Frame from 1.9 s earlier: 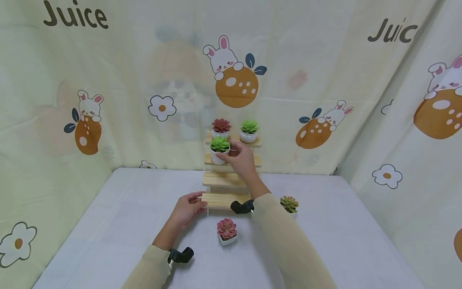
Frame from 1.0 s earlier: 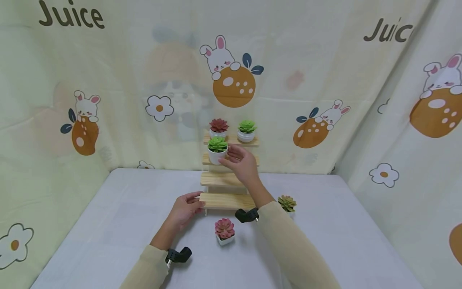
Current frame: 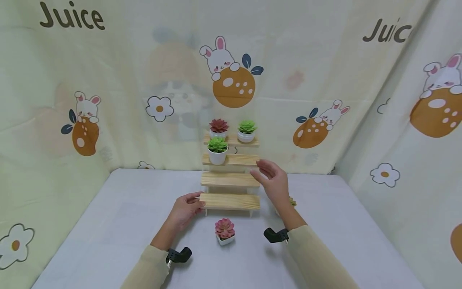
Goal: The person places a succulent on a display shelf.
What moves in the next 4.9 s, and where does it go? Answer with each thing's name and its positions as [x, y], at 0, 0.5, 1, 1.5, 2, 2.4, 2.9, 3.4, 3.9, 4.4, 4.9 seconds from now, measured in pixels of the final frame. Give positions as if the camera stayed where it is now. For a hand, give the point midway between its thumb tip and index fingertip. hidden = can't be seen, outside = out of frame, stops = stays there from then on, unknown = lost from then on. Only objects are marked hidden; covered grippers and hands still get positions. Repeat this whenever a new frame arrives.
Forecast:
olive succulent in round white pot: [292, 203] [292, 203] [292, 203] [292, 203] [286, 207] [286, 206] [286, 206] [284, 205] [279, 200] [272, 190] [265, 179]
right hand: [262, 165] [275, 176] [285, 190] [291, 200] [291, 203] [290, 205] [290, 204] [288, 203] [283, 197] [277, 189] [271, 178]

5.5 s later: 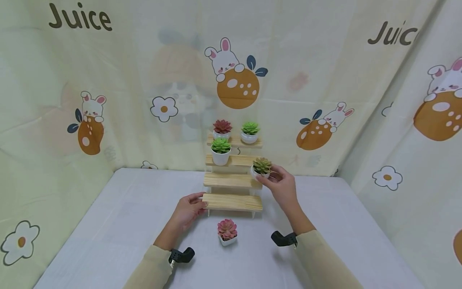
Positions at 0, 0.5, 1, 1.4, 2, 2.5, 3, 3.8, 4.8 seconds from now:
olive succulent in round white pot: [261, 169] [251, 159] [249, 154] stops
right hand: [267, 169] [258, 158] [256, 155] [256, 153] [262, 161] [249, 196] [239, 225] [233, 232] [234, 233]

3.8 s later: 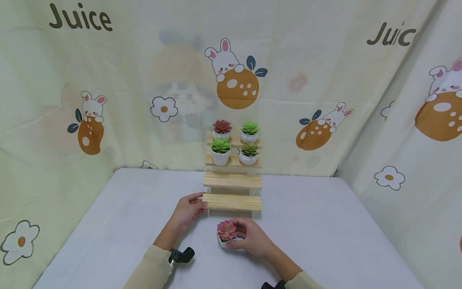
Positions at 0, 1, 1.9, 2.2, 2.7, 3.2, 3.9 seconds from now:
pink succulent in square white pot: [227, 233] [226, 232] [226, 232] [226, 233] [225, 229] [224, 206] [221, 179]
right hand: [233, 233] [233, 233] [233, 233] [233, 233] [232, 228] [232, 206] [229, 179]

